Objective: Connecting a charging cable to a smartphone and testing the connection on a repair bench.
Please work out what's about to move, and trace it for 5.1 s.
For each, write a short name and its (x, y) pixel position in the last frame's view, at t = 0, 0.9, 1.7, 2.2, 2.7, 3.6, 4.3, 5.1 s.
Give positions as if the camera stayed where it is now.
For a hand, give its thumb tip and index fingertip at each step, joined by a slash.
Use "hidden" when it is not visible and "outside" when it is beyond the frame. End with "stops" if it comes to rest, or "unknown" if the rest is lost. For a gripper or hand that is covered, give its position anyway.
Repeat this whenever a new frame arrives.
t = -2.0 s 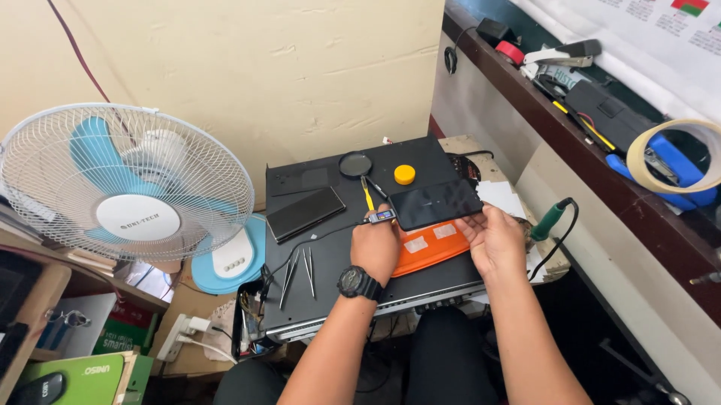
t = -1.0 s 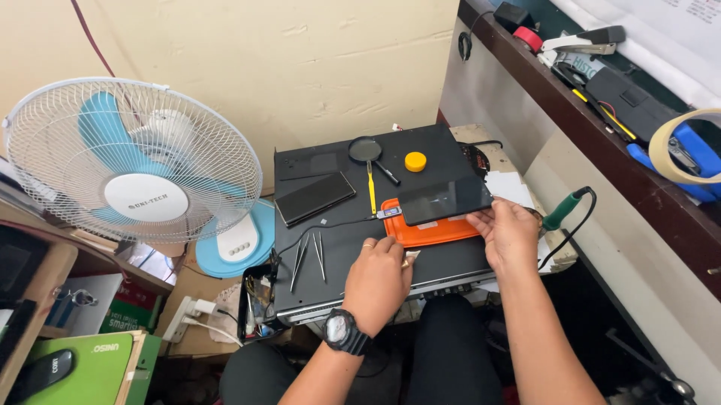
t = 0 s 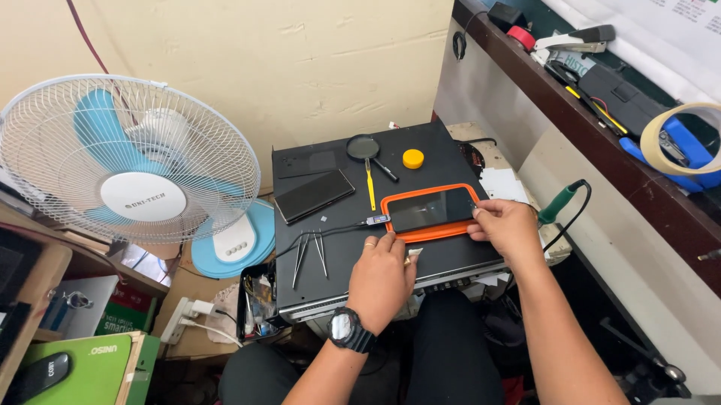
small piece of masking tape: (413, 254) (410, 251) (385, 268) (380, 282) (377, 283) (405, 254) (448, 235) (475, 250)
gold precision screwdriver: hidden (401, 257) (363, 288) (353, 302) (346, 304) (341, 308) (337, 311) (347, 310)
left hand: (412, 260)/(399, 244) (411, 255)/(397, 235) (387, 271)/(384, 261) (377, 289)/(378, 279) (370, 289)/(370, 282) (366, 292)/(364, 282) (363, 297)/(362, 288) (372, 298)/(372, 289)
right hand: (478, 212)/(480, 206) (473, 223)/(465, 212) (409, 270)/(403, 258) (384, 276)/(383, 284) (378, 277)/(378, 286) (412, 245)/(408, 250) (457, 230)/(453, 231) (465, 261)/(470, 245)

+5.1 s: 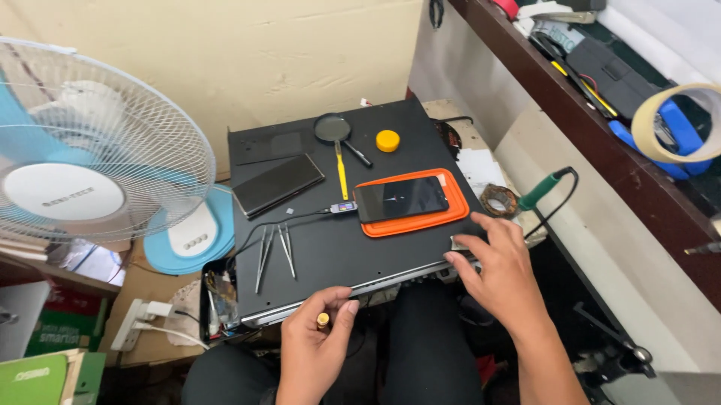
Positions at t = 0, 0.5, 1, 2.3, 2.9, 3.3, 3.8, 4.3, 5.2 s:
gold precision screwdriver: (323, 320) (319, 301) (325, 294) (191, 362) hidden hidden hidden hidden hidden
yellow pry tool: (341, 174) (341, 174) (341, 174) (341, 174) (341, 174) (341, 174) (341, 174) (341, 174) (308, 138)
left hand: (351, 305)/(351, 293) (290, 269)/(318, 254) (279, 270)/(324, 257) (202, 393)/(205, 377) (206, 323)/(208, 323) (205, 309)/(197, 312) (224, 318)/(231, 310) (262, 329)/(270, 325) (229, 347)/(235, 340)
right hand: (450, 257)/(455, 239) (345, 310)/(334, 303) (347, 306)/(336, 301) (290, 385)/(282, 370) (300, 375)/(298, 370) (293, 378)/(289, 373) (311, 330)/(306, 327) (342, 165)/(346, 167) (320, 157)/(317, 147)

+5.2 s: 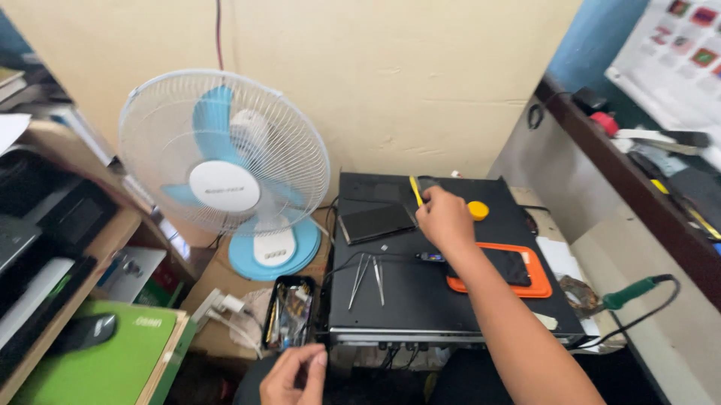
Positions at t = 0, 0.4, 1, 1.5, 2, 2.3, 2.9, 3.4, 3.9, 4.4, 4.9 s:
yellow pry tool: (418, 195) (274, 371) (315, 393) (307, 382) (301, 346) (292, 311) (281, 309) (277, 305) (281, 297) (316, 284) (316, 291)
clear plastic bag of parts: (293, 312) (293, 312) (290, 303) (301, 311) (239, 308) (249, 310) (265, 320) (275, 328) (279, 332) hidden hidden
left hand: (320, 354)/(323, 350) (278, 366)/(291, 352) (302, 310)/(275, 300) (290, 311)/(289, 307) (235, 314)/(232, 304) (240, 313)/(241, 314) (253, 312)/(256, 314) (264, 313)/(267, 315) (269, 316)/(274, 318) (276, 326)/(278, 323) (273, 328)/(275, 330)
right hand: (425, 212)/(422, 203) (294, 387)/(284, 371) (316, 387)/(305, 388) (308, 377)/(301, 378) (290, 352)/(297, 357) (288, 321)/(289, 313) (281, 324)/(286, 319) (278, 320)/(280, 311) (281, 311)/(289, 306) (304, 294)/(308, 297) (303, 301)/(308, 301)

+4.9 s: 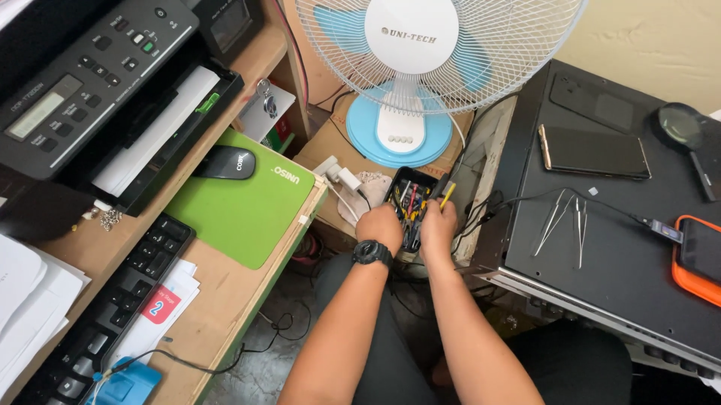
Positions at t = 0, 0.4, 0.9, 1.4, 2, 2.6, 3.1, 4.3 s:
yellow pry tool: (447, 197) (442, 198) (422, 209) (416, 204) (443, 203) (448, 208) (444, 209) (396, 222)
clear plastic bag of parts: hidden hidden hidden hidden (349, 201) hidden hidden (383, 209)
left hand: (389, 218)/(389, 220) (394, 217)/(394, 214) (378, 221)/(376, 220) (381, 222)/(379, 214) (382, 209)/(379, 206) (403, 214)/(399, 218) (399, 207)/(397, 208) (372, 189)/(372, 189)
right hand: (431, 203)/(432, 203) (431, 205)/(422, 205) (410, 224)/(402, 225) (407, 217)/(400, 222) (428, 209)/(430, 211) (430, 209)/(436, 209) (430, 209)/(435, 209) (395, 230)/(393, 224)

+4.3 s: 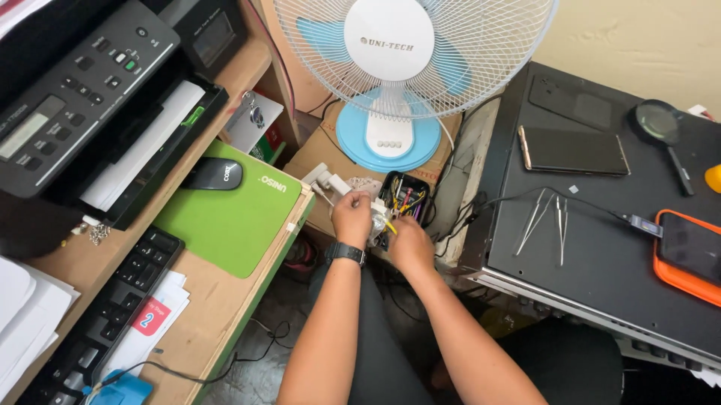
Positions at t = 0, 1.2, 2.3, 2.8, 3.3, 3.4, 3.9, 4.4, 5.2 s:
yellow pry tool: (391, 226) (416, 211) (418, 216) (418, 216) (418, 216) hidden hidden hidden hidden
clear plastic bag of parts: (377, 214) (377, 189) (377, 193) (378, 195) (395, 208) (388, 208) (375, 213) (382, 212) (381, 211)
metal tweezers: (534, 222) (534, 222) (534, 222) (534, 222) (534, 222) (534, 222) (534, 222) (556, 212) (565, 246)
left hand: (367, 194)/(367, 194) (368, 196)/(361, 181) (367, 190)/(364, 184) (367, 192)/(365, 186) (386, 206)/(378, 196) (383, 210)/(375, 201) (374, 210)/(368, 202) (379, 211)/(376, 205) (379, 209)/(376, 204)
right hand: (390, 234)/(388, 228) (412, 226)/(419, 214) (394, 248)/(400, 234) (390, 249)/(400, 230) (402, 242)/(437, 203) (389, 255)/(419, 211) (543, 244)/(539, 230) (521, 234)/(533, 240) (563, 281)/(560, 269)

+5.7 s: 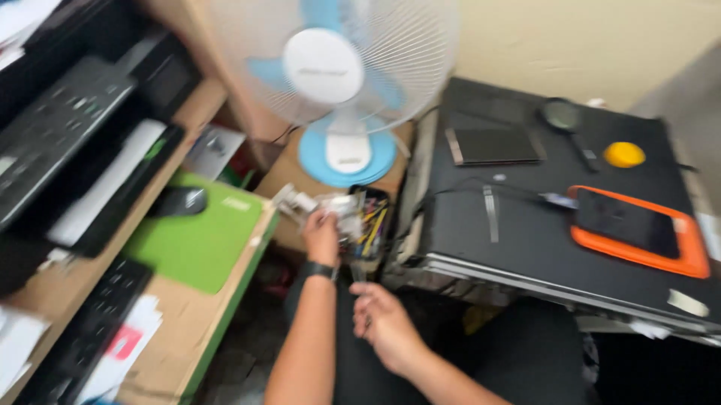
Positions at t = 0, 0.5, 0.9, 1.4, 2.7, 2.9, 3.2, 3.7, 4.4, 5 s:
clear plastic bag of parts: (340, 214) (331, 210) (335, 211) (332, 209) (329, 208) (331, 208) (332, 209) (340, 215) (336, 220) (307, 211)
metal tweezers: (359, 278) (367, 236) (371, 211) (380, 225) (370, 234) hidden hidden hidden hidden hidden
metal tweezers: (491, 214) (491, 214) (491, 214) (491, 214) (491, 214) (491, 214) (491, 214) (491, 214) (500, 233) (351, 261)
left hand: (333, 215)/(329, 209) (322, 212)/(318, 208) (325, 212)/(320, 208) (323, 212)/(319, 208) (322, 211)/(317, 207) (322, 211)/(318, 207) (323, 213)/(319, 208) (333, 218)/(328, 210) (324, 219)/(321, 215) (301, 215)/(296, 213)
right hand: (362, 309)/(351, 291) (370, 247)/(366, 242) (368, 221)/(375, 214) (376, 242)/(383, 229) (348, 271)/(346, 263) (363, 252)/(363, 238) (367, 249)/(370, 235) (454, 262)/(450, 260) (509, 259)/(510, 240) (352, 265)/(352, 263)

